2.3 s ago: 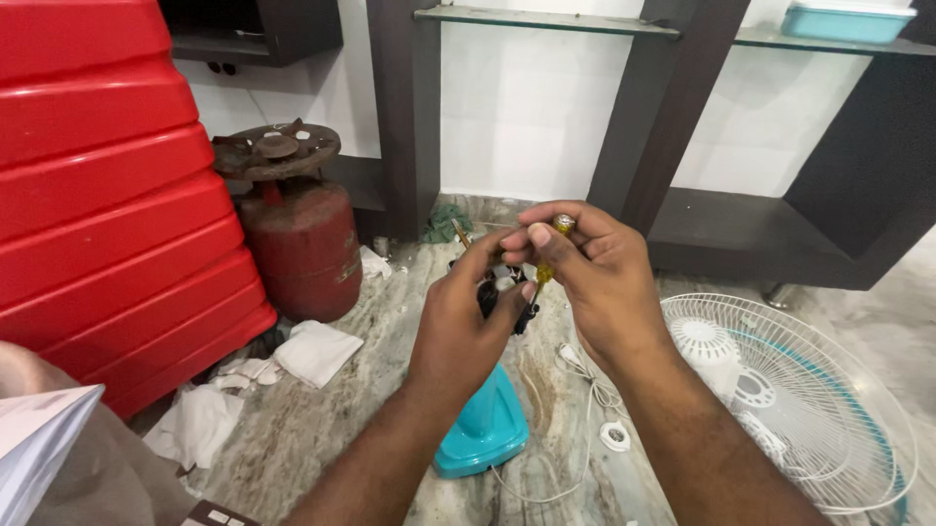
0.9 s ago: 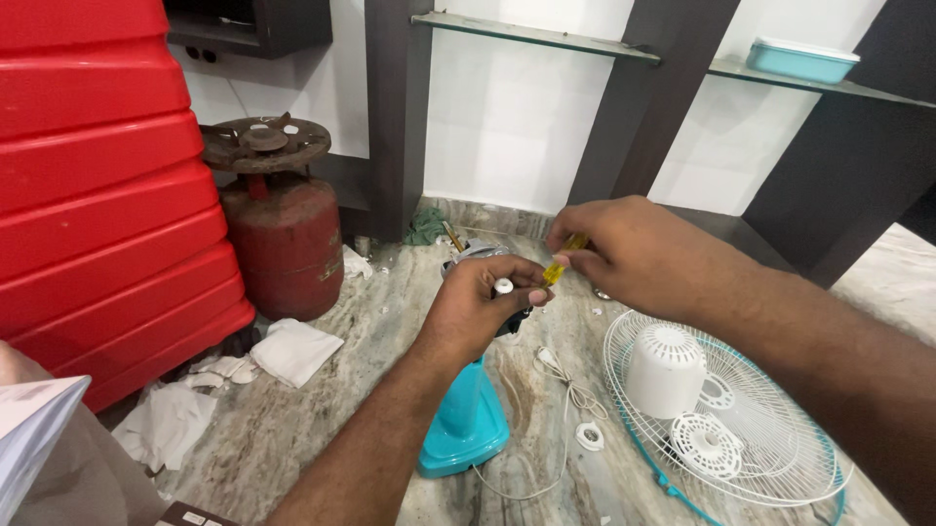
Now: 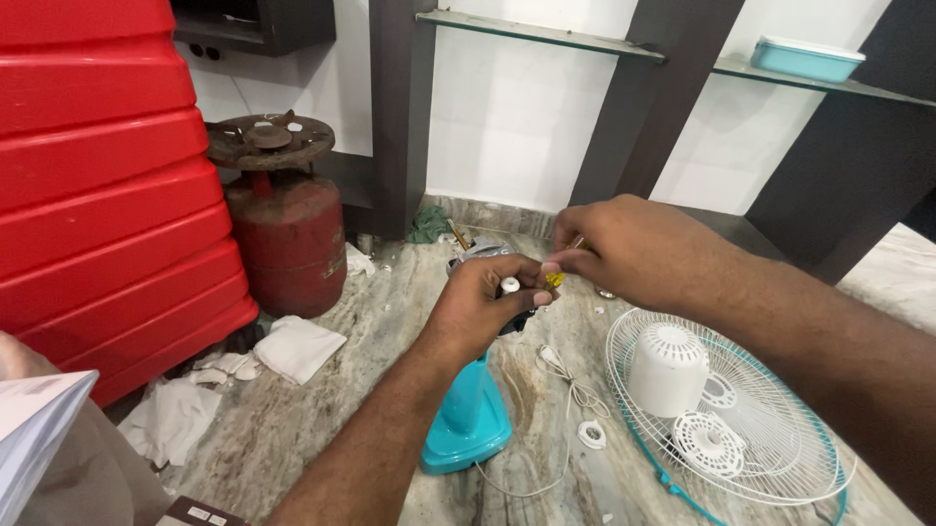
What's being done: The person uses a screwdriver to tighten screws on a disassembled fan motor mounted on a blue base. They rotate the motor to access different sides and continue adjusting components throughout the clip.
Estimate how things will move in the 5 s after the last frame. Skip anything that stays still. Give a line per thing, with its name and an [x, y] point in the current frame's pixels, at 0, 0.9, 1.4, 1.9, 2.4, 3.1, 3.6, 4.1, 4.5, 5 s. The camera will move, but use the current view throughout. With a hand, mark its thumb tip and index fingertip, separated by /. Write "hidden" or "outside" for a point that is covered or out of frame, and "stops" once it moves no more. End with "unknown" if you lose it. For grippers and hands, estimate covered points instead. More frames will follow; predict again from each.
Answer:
right hand: [545, 271]/[568, 257] [548, 278]/[564, 263] [538, 280]/[561, 264] [541, 274]/[562, 254] [545, 272]/[562, 253] [546, 269]/[562, 253] [551, 270]/[562, 250] [547, 271]/[548, 245] [542, 277]/[544, 256] [549, 279]/[546, 257]

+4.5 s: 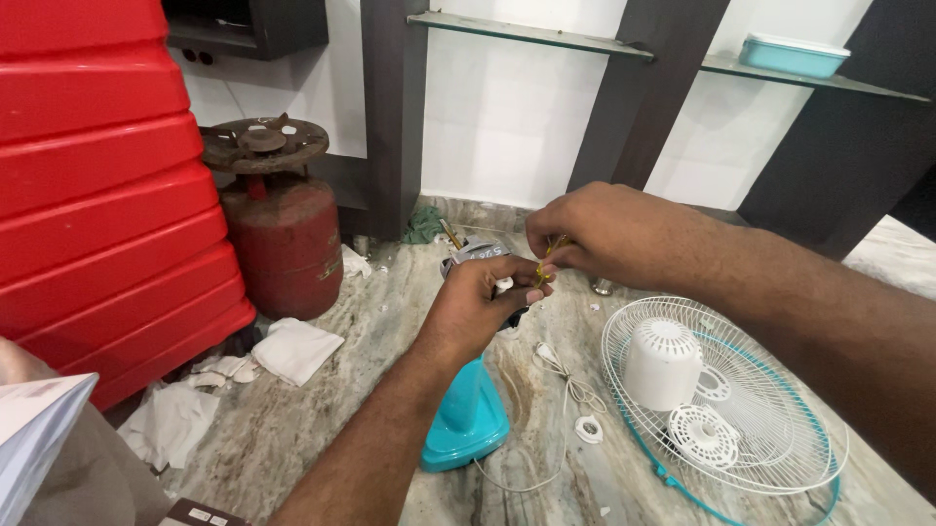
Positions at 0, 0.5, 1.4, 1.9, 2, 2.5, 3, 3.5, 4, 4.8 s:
yellow-handled screwdriver: [544, 270] [546, 272] [551, 275] [549, 275] [548, 276] [546, 272] [548, 271] [574, 283] [564, 279] [562, 277]
left hand: [542, 294]/[551, 276] [543, 295]/[550, 280] [539, 297]/[549, 277] [539, 294]/[552, 276] [539, 295]/[549, 275] [529, 303]/[542, 279] [534, 299]/[537, 277] [527, 313]/[550, 280] stops
right hand: [536, 273]/[539, 252] [543, 275]/[540, 253] [542, 270]/[562, 256] [544, 272]/[553, 257] [539, 274]/[550, 257] [536, 266]/[545, 253] [539, 265]/[554, 254] [572, 278]/[575, 267] [568, 279]/[568, 262] [563, 277]/[563, 261]

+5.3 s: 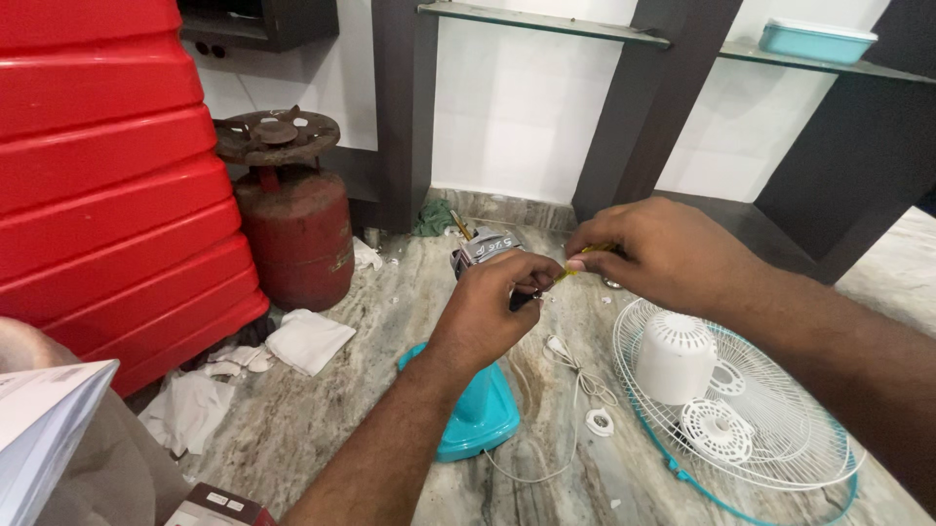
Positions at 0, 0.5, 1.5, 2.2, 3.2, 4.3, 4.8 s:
left hand: [537, 306]/[558, 274] [545, 282]/[551, 270] [548, 290]/[548, 275] [555, 288]/[550, 273] [553, 288]/[551, 275] [548, 286]/[550, 275] [556, 289]/[551, 278]
right hand: [569, 268]/[571, 255] [570, 256]/[554, 246] [549, 250]/[573, 254] [554, 262]/[559, 244] [555, 255]/[570, 249] [548, 288]/[562, 252] [541, 265]/[581, 262]

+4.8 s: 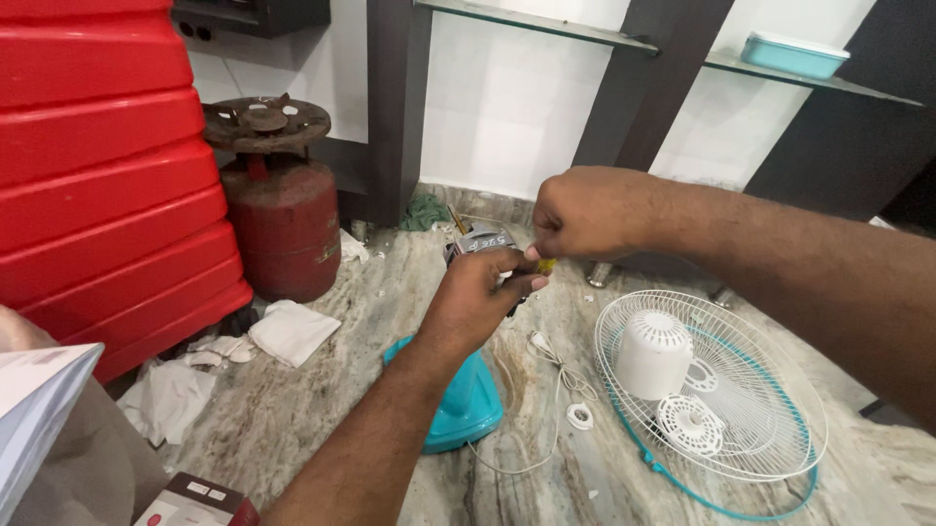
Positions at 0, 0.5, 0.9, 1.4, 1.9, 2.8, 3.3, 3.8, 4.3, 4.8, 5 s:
yellow-handled screwdriver: [546, 263] [545, 256] [559, 260] [552, 257] [548, 262] [540, 265] [543, 259] [549, 263] [556, 269] [588, 295] [591, 343]
fan motor on blue base: [469, 358] [470, 361] [470, 361] [468, 361] [468, 360] [467, 355] [466, 358] [470, 357] [467, 367] [493, 351] [493, 351]
left hand: [545, 281]/[540, 271] [544, 276]/[543, 265] [544, 279]/[545, 269] [543, 277]/[540, 269] [544, 280]/[541, 267] [540, 283]/[538, 273] [541, 281]/[540, 274] [531, 286]/[538, 274] [546, 285]/[547, 270] [523, 264]/[540, 257] [514, 267]/[528, 261]
right hand: [532, 258]/[570, 255] [534, 284]/[548, 251] [543, 250]/[573, 256] [556, 269]/[545, 248] [542, 257]/[565, 253] [535, 258]/[562, 253] [545, 277]/[548, 255] [548, 273]/[563, 266] [548, 277]/[580, 285] [591, 292]/[593, 311] [589, 342]/[581, 336]

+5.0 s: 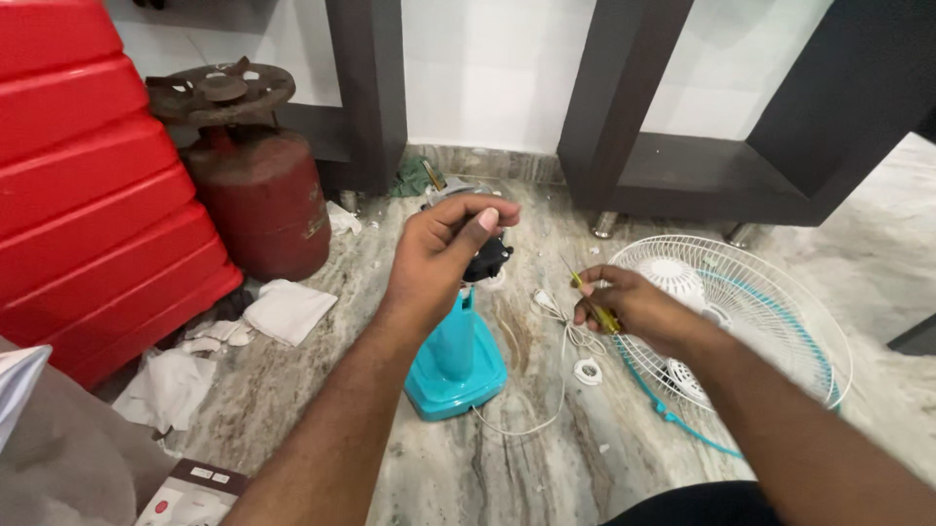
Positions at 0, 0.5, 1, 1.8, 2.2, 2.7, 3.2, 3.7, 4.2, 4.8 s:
yellow-handled screwdriver: [589, 297] [590, 341] [582, 375] [571, 379] [574, 383] [592, 344] [592, 307] [587, 329] [579, 304] [540, 221]
left hand: [491, 218]/[508, 211] [489, 226]/[492, 217] [478, 222]/[481, 201] [484, 223]/[488, 202] [485, 223]/[493, 205] [491, 229]/[496, 215] [527, 251]/[501, 211] [466, 261]/[476, 194] [478, 265]/[468, 215] [483, 254]/[473, 221]
right hand: [587, 296]/[578, 290] [579, 359]/[593, 354] [590, 385]/[589, 382] [591, 388]/[589, 387] [587, 401]/[588, 390] [592, 360]/[592, 354] [575, 322]/[578, 323] [563, 345]/[568, 338] [542, 318]/[545, 310] [504, 235]/[515, 223]

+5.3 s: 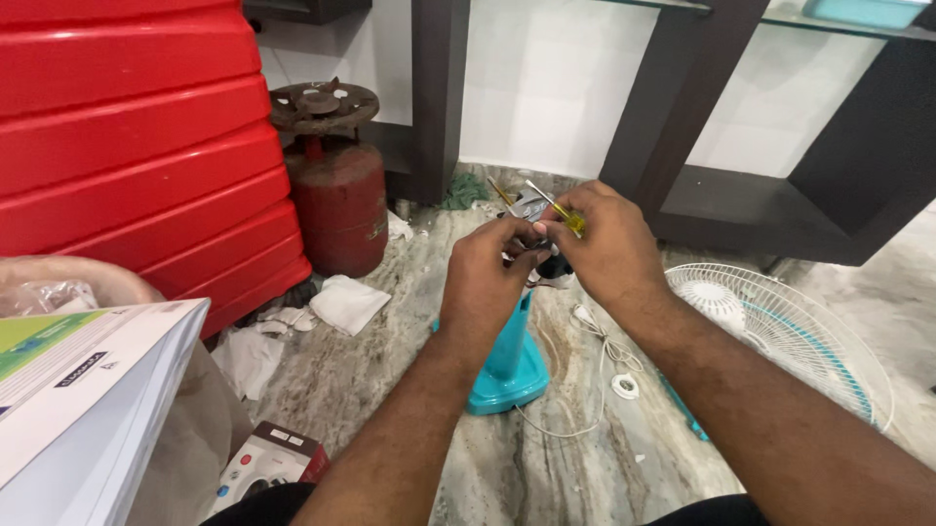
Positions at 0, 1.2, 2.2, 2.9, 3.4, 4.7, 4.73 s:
yellow-handled screwdriver: [566, 216] [569, 250] [577, 254] [603, 243] [613, 233] [628, 216] [626, 214]
left hand: [546, 256]/[538, 233] [532, 249]/[536, 230] [529, 244]/[534, 230] [532, 247]/[532, 231] stops
right hand: [541, 226]/[554, 220] [545, 254]/[548, 227] [549, 260]/[548, 225] [569, 250]/[563, 225] [577, 240]/[571, 227] [605, 226]/[608, 212] [605, 227]/[606, 210]

